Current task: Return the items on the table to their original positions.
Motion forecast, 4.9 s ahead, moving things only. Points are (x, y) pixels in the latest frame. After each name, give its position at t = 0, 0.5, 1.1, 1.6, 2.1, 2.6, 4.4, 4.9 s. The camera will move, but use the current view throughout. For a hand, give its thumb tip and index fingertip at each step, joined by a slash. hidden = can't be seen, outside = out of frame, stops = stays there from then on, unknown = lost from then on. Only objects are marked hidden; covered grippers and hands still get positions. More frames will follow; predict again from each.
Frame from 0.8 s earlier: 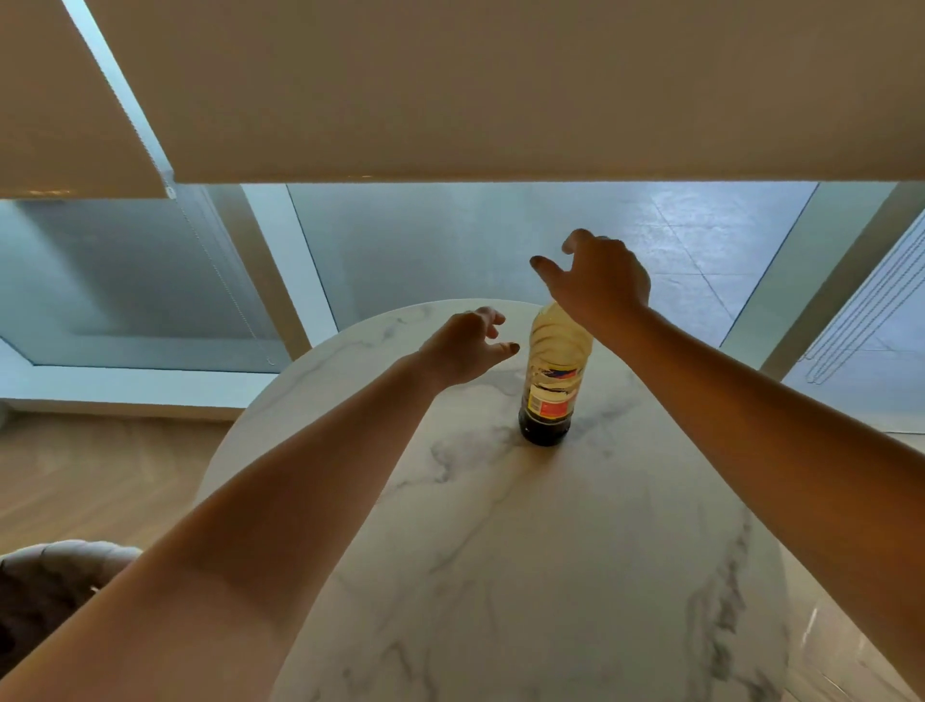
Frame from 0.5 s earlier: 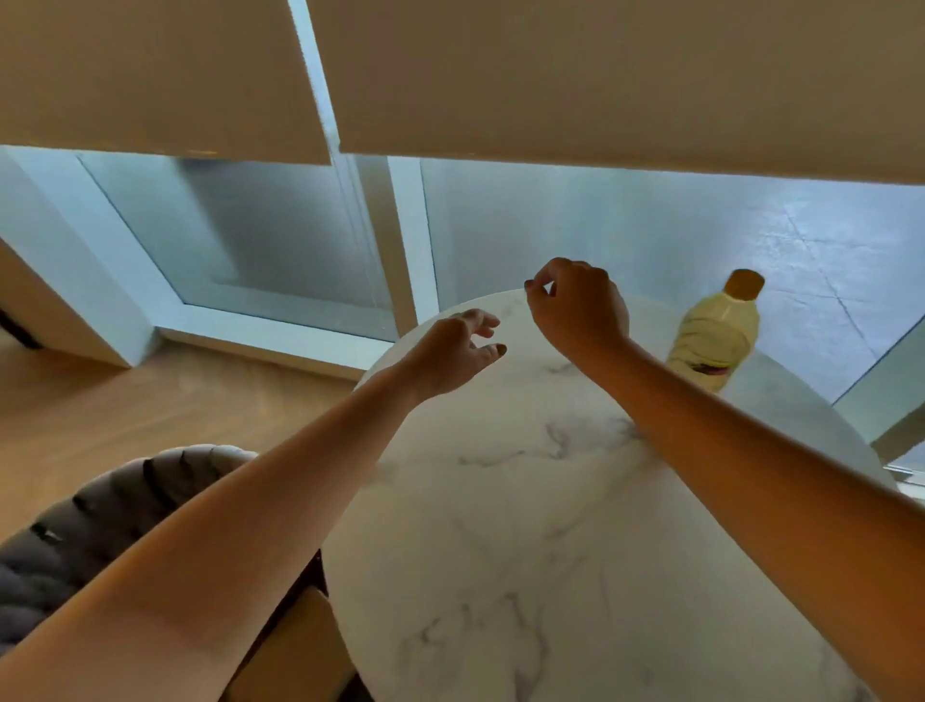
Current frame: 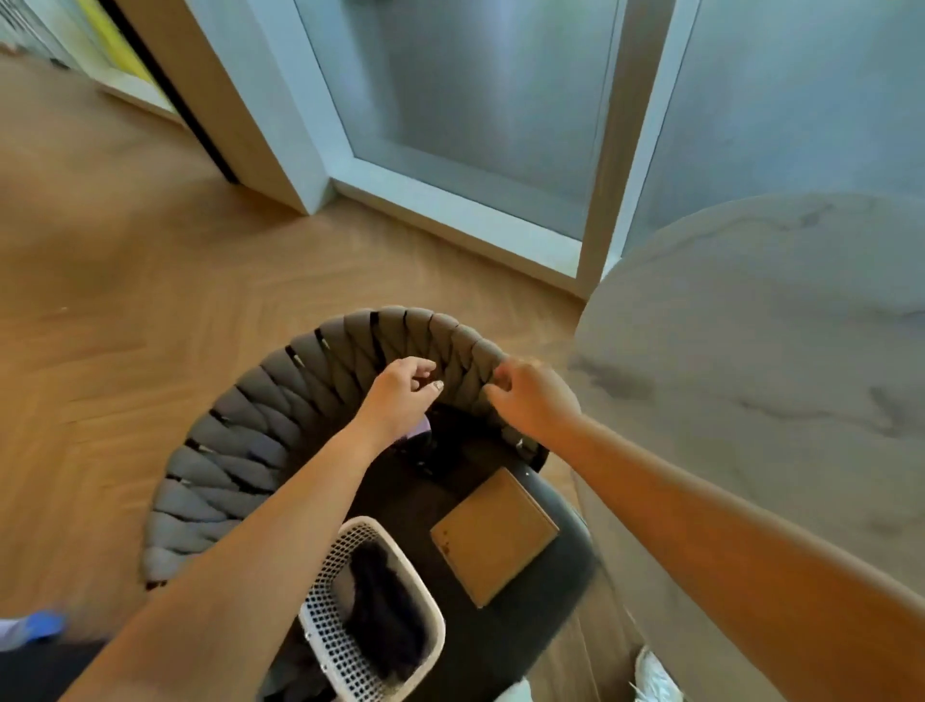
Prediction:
black flask with flip lid: (419, 443) (428, 434) (441, 386) (872, 310) outside outside hidden hidden
brown cardboard box: (494, 536) (494, 536) (494, 536) (494, 536) hidden hidden (484, 523) (435, 430)
left hand: (440, 385)/(434, 365) (437, 448)/(428, 411) (450, 391)/(454, 334) outside outside outside (471, 578)/(459, 563) (393, 447)/(380, 448)
right hand: (489, 384)/(493, 387) (438, 459)/(442, 429) (441, 435)/(462, 372) (757, 343)/(837, 302) outside outside (514, 492)/(535, 490) (496, 411)/(507, 407)

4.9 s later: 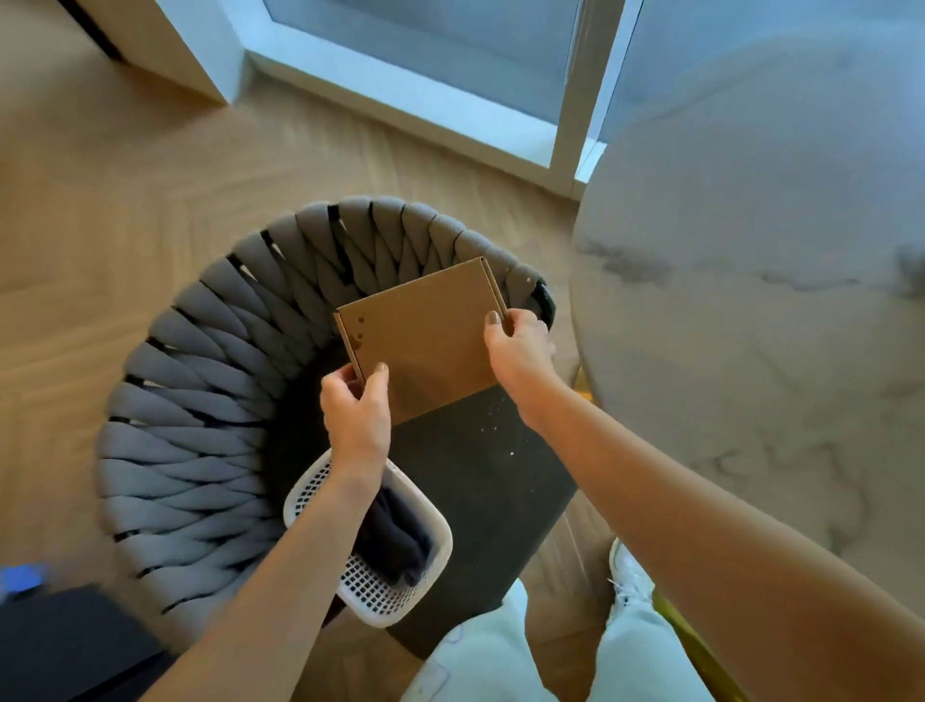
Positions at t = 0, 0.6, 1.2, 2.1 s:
brown cardboard box: (426, 337) (864, 345) outside outside
left hand: (381, 360)/(364, 363) (813, 320)/(748, 309) outside outside
right hand: (494, 309)/(504, 306) outside outside outside

